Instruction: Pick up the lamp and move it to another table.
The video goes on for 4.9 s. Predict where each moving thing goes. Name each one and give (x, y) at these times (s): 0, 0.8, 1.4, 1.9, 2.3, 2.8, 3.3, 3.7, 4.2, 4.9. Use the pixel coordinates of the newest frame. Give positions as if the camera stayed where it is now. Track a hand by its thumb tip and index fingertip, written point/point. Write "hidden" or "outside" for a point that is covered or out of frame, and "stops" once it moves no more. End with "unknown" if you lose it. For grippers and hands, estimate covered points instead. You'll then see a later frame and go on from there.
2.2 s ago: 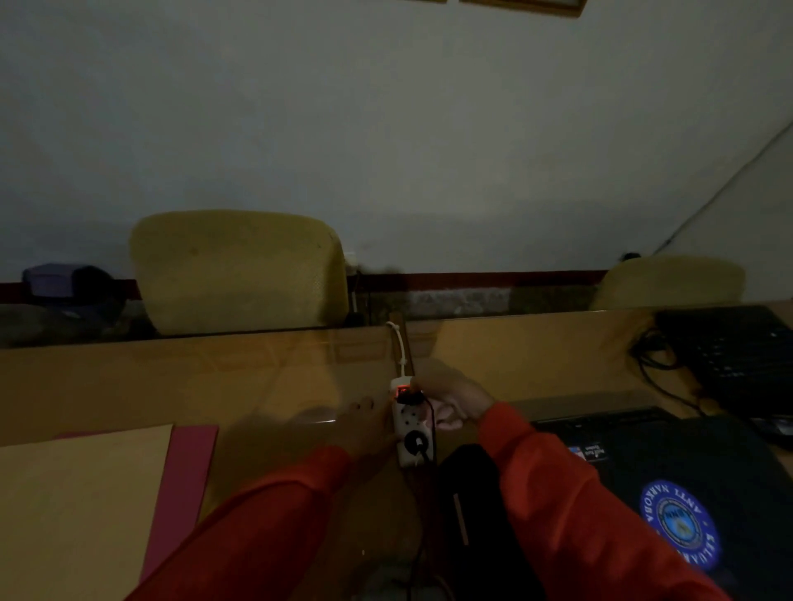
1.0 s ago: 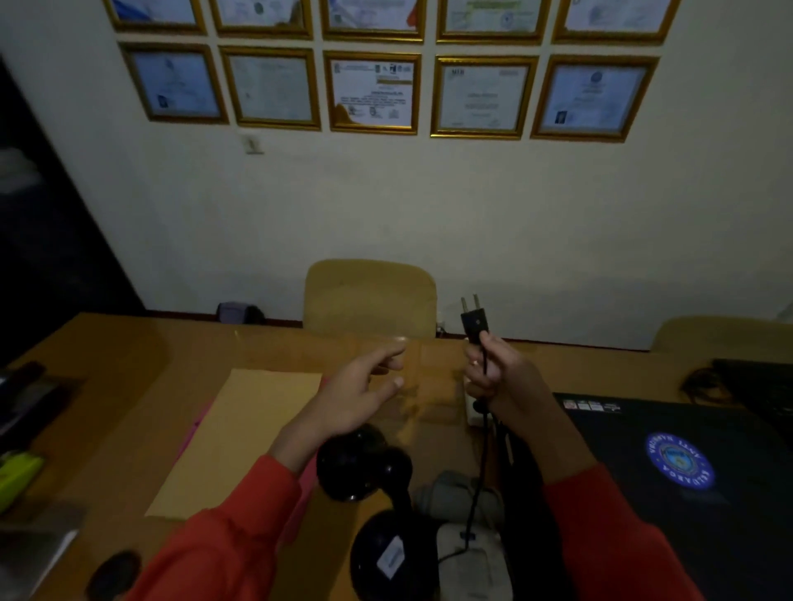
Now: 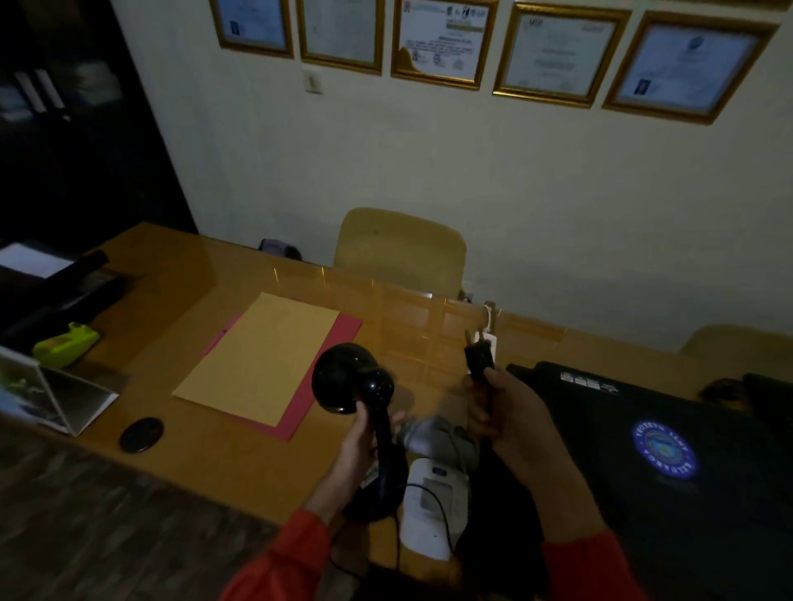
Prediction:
black desk lamp: (372, 427) (324, 392) (47, 522) outside hidden hidden hidden hidden hidden outside
black two-pin lamp plug: (478, 359) (446, 347) (261, 349) outside outside outside outside hidden outside outside
left hand: (365, 402)/(401, 404) (298, 361)/(350, 380) outside/(75, 486) unknown
right hand: (479, 371)/(465, 368) (447, 355)/(438, 360) (267, 365)/(245, 354) outside outside outside outside unknown

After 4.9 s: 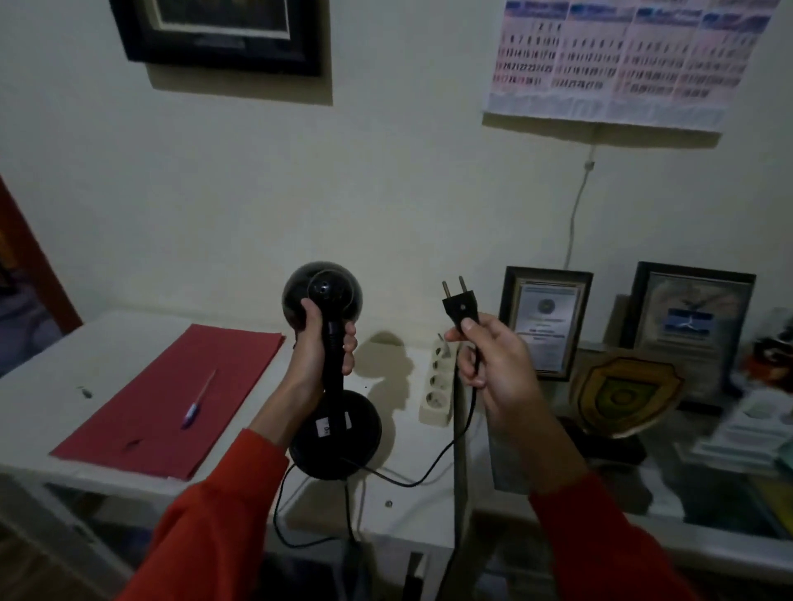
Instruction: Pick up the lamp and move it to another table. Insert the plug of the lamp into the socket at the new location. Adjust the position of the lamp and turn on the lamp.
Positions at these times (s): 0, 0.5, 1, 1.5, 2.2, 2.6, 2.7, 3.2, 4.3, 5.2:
black desk lamp: (332, 369) (337, 363) (337, 365) (337, 356) (333, 361) (333, 361) (333, 361) (333, 361) (338, 360) (339, 350)
black two-pin lamp plug: (461, 309) (446, 306) (442, 314) (442, 335) (442, 379) (436, 397) (436, 397) (434, 398) (424, 391) (424, 391)
left hand: (308, 293)/(355, 331) (317, 298)/(353, 324) (323, 318)/(352, 335) (359, 393)/(358, 377) (416, 440)/(412, 413) (416, 440)/(413, 411) (416, 440)/(413, 410) (416, 440)/(413, 410) (305, 421)/(315, 402) (345, 414)/(328, 404)
right hand: (461, 322)/(456, 324) (447, 317)/(439, 319) (443, 325)/(435, 322) (449, 344)/(443, 335) (440, 373)/(448, 376) (433, 385)/(441, 380) (430, 386)/(439, 379) (428, 391)/(439, 383) (329, 457)/(356, 430) (373, 397)/(369, 382)

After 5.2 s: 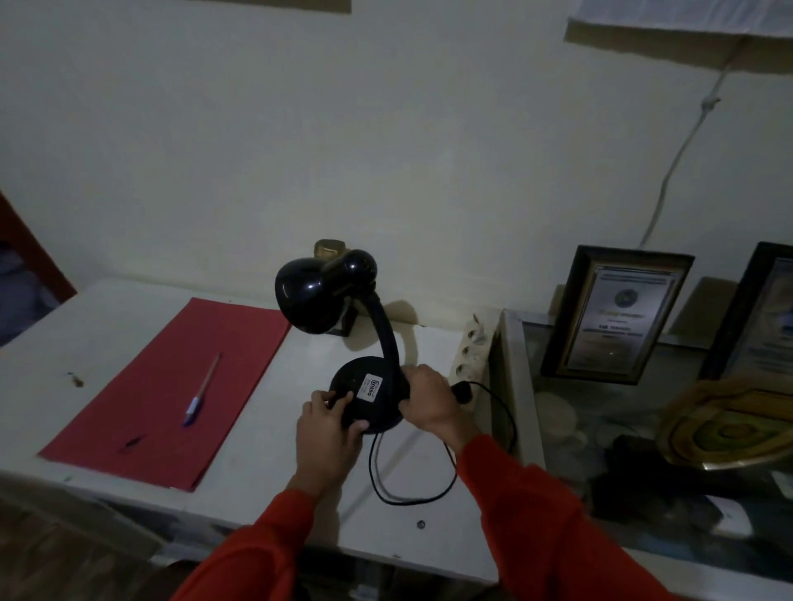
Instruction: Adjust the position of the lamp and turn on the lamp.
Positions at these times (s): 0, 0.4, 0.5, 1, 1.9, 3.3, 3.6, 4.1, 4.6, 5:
black desk lamp: (359, 337) (364, 331) (362, 327) (366, 304) (366, 296) stops
left hand: (369, 418)/(348, 400) (374, 415)/(356, 391) (371, 416)/(357, 385) (385, 379)/(372, 354) (380, 353)/(381, 343) (382, 346)/(371, 342) (376, 361)/(371, 345) (374, 355)/(370, 333) stops
right hand: (401, 396)/(395, 376) (398, 364)/(401, 357) (401, 358)/(402, 352) (410, 326)/(405, 322) (394, 348)/(407, 322) (388, 354)/(417, 317) stops

